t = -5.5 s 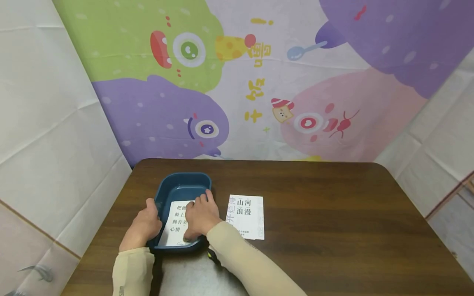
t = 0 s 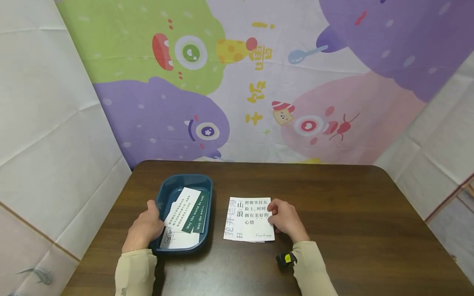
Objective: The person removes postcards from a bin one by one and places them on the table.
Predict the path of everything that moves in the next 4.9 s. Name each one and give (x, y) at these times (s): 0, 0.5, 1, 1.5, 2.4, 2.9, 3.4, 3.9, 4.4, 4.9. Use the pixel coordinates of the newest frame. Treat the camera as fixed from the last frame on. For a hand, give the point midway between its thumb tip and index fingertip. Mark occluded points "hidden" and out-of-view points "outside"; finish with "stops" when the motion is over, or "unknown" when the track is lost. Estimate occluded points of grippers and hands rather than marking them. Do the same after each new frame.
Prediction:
white postcard with four large black characters: (240, 218) (240, 218) (240, 218) (240, 218) (240, 218) (240, 218) (241, 211) (241, 210) (236, 210) (232, 211)
right hand: (265, 212) (265, 211) (266, 212) (264, 213) (263, 217) (260, 213) (224, 231) (225, 232) (221, 231) (219, 232)

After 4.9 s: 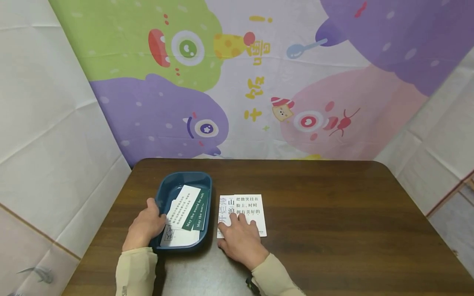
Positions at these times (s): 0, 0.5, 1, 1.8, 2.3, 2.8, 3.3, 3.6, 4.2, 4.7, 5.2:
white postcard with green stripe: (186, 208) (186, 208) (186, 208) (184, 208) (179, 223) stops
right hand: (219, 230) (220, 230) (228, 222) (183, 221) (186, 226) (187, 221) (184, 226) (185, 225) (187, 220) (188, 222) (183, 220)

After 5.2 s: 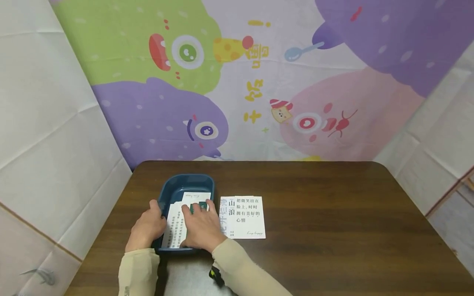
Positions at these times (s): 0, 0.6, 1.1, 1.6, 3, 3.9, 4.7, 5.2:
white postcard with green stripe: (179, 226) (181, 225) (180, 225) (177, 224) (263, 210) (258, 215) stops
right hand: (183, 222) (187, 230) (188, 225) (184, 214) (268, 202) (265, 208) (267, 210) (266, 213)

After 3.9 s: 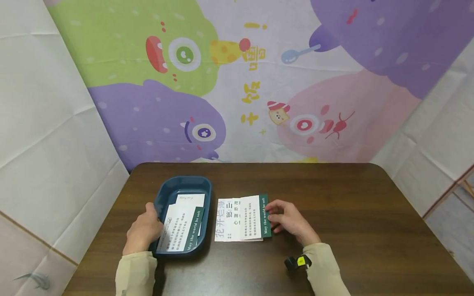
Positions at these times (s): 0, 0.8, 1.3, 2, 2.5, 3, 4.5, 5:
right hand: (263, 210) (264, 212) (264, 215) (263, 215) (263, 214) (212, 215) (186, 216) (189, 220)

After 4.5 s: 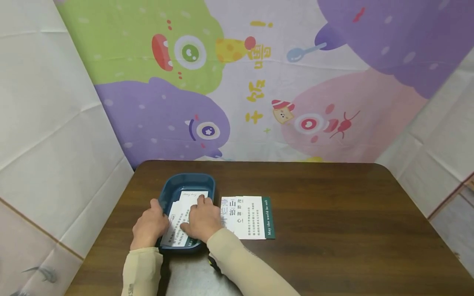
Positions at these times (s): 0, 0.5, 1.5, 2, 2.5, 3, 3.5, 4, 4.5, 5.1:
white postcard with green stripe: (181, 224) (183, 224) (183, 224) (183, 223) (183, 222) (180, 218) (222, 198) (286, 192) (290, 189) (276, 199)
right hand: (190, 214) (192, 217) (192, 213) (189, 210) (189, 206) (184, 199) (237, 181) (300, 176) (298, 181) (283, 189)

